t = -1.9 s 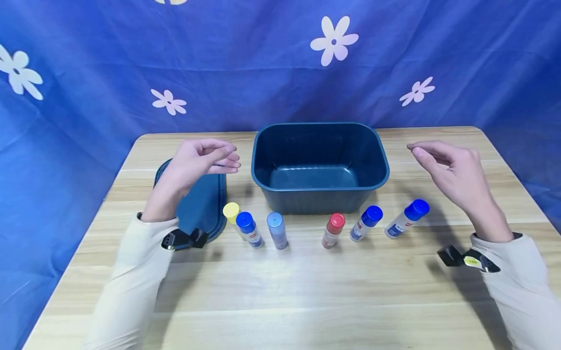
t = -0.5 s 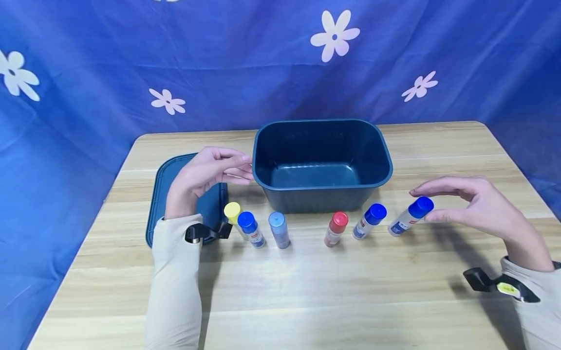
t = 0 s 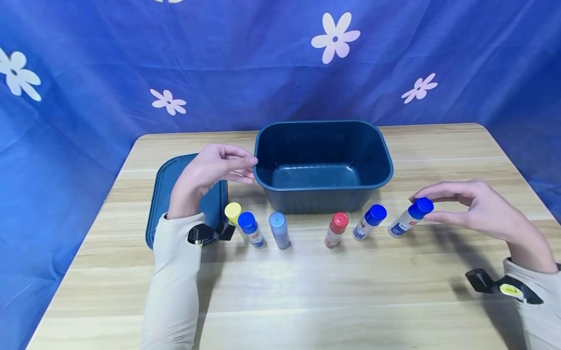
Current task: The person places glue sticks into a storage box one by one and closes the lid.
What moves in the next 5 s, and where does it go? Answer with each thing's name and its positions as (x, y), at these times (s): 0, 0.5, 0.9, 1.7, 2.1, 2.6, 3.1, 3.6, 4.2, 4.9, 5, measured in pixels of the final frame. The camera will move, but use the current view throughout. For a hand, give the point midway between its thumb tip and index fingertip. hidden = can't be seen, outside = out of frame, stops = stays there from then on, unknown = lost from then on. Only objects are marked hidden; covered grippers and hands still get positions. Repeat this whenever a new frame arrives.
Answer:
large blue-capped glue stick: (411, 218) (410, 217) (409, 213) (405, 210) (411, 195) (406, 181) (402, 168) (400, 164) (398, 156) (390, 147) (387, 147)
right hand: (408, 209) (407, 211) (407, 204) (406, 195) (411, 180) (406, 164) (402, 143) (402, 137) (402, 131) (394, 123) (390, 124)

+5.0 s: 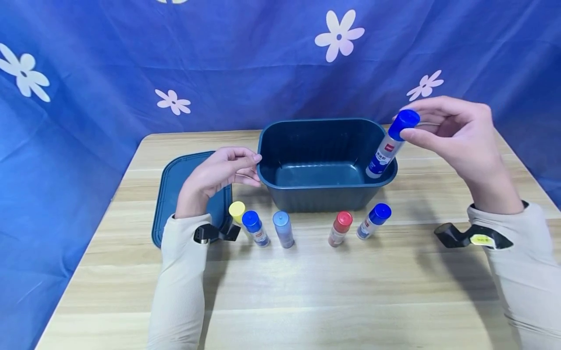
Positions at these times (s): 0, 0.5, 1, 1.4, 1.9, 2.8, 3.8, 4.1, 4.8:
large blue-capped glue stick: (392, 145) (375, 156) (366, 162) (365, 161) (361, 164) stops
right hand: (395, 122) (369, 139) (356, 147) (355, 146) (350, 151) (347, 153) (392, 179) (385, 205) (364, 215)

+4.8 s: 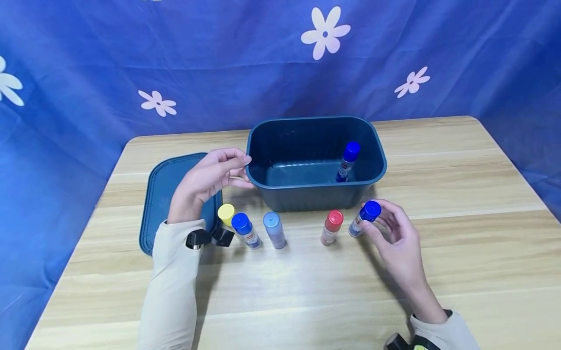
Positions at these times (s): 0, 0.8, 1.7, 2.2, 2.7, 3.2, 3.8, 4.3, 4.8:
blue-capped glue stick: (365, 219) (366, 218) (369, 216) (372, 210) (373, 201) (367, 195) (361, 178) (358, 172) (366, 162)
right hand: (355, 213) (358, 211) (363, 208) (366, 201) (367, 192) (359, 182) (352, 160) (350, 153) (362, 142)

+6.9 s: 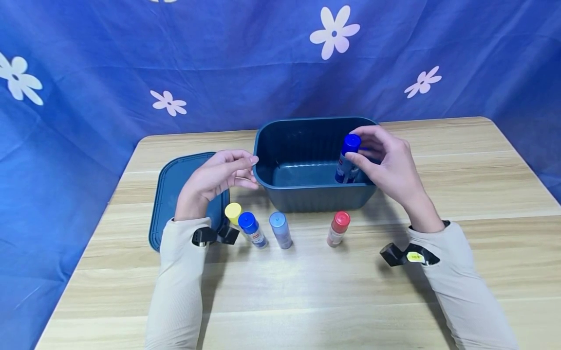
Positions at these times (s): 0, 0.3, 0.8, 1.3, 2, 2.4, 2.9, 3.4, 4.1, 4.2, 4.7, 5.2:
blue-capped glue stick: (347, 159) (347, 161) (345, 164) (344, 167) (343, 172) stops
right hand: (335, 145) (334, 147) (332, 153) (330, 156) (327, 164) (325, 166) (324, 166) (325, 165) (332, 202) (332, 208) (325, 227) (324, 226)

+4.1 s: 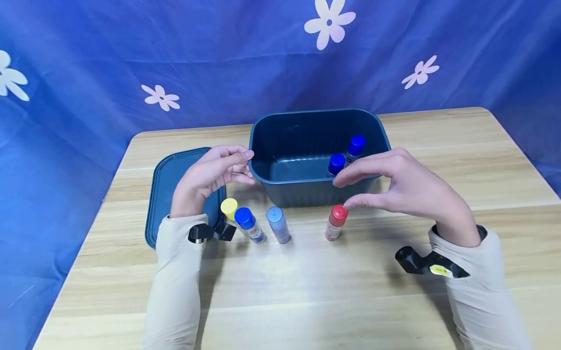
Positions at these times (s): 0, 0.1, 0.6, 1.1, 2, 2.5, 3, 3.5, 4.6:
right hand: (329, 197) (328, 202) (321, 222) (321, 221) (316, 219) (316, 221) (316, 221) (314, 221) (317, 216)

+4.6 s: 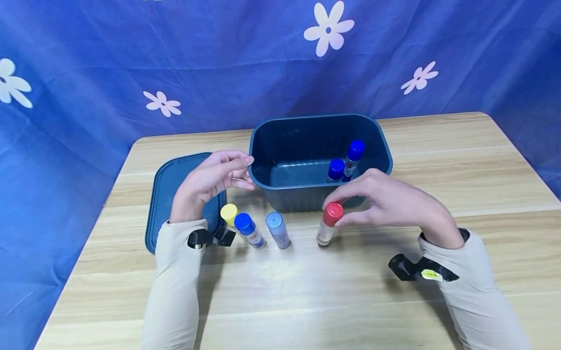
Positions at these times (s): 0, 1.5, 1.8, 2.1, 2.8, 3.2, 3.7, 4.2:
red-capped glue stick: (330, 225) (361, 289) (360, 289) (359, 278) (338, 241) (334, 227) (328, 205) (333, 179)
right hand: (317, 221) (355, 338) (351, 325) (341, 312) (320, 243) (317, 219) (310, 193) (317, 164)

